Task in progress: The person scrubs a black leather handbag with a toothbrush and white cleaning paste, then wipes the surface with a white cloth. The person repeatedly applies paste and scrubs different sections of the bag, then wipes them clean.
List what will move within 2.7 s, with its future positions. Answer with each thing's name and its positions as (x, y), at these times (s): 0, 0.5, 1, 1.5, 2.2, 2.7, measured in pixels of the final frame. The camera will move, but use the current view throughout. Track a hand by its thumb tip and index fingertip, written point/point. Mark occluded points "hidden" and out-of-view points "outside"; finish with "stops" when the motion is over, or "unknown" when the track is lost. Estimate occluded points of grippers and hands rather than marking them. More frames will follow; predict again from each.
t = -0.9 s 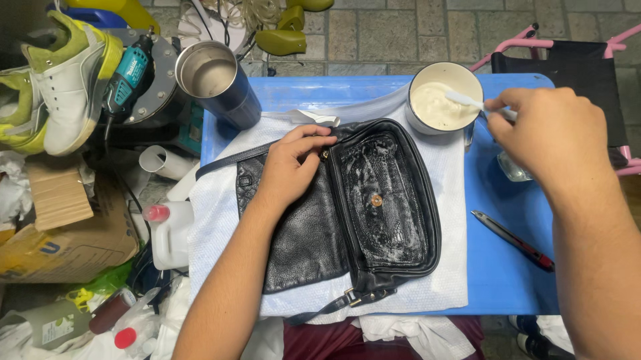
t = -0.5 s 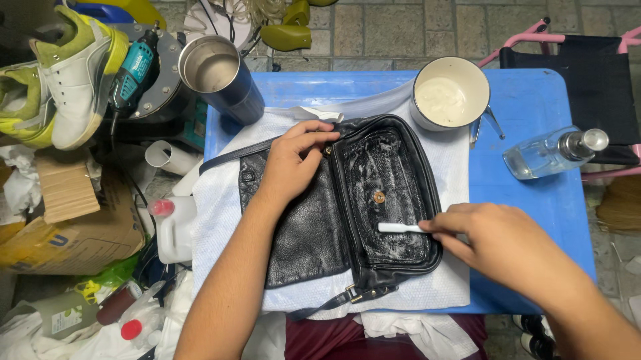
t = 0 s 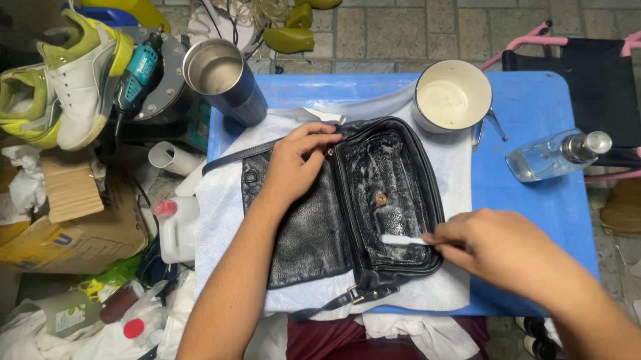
white toothbrush: (418, 241) (431, 194) (429, 178) (437, 178) (418, 153) (454, 245)
right hand: (433, 242)/(426, 228) (445, 216)/(441, 206) (456, 195)/(449, 188) (452, 186)/(452, 181) (428, 173)/(430, 163) (469, 260)/(461, 244)

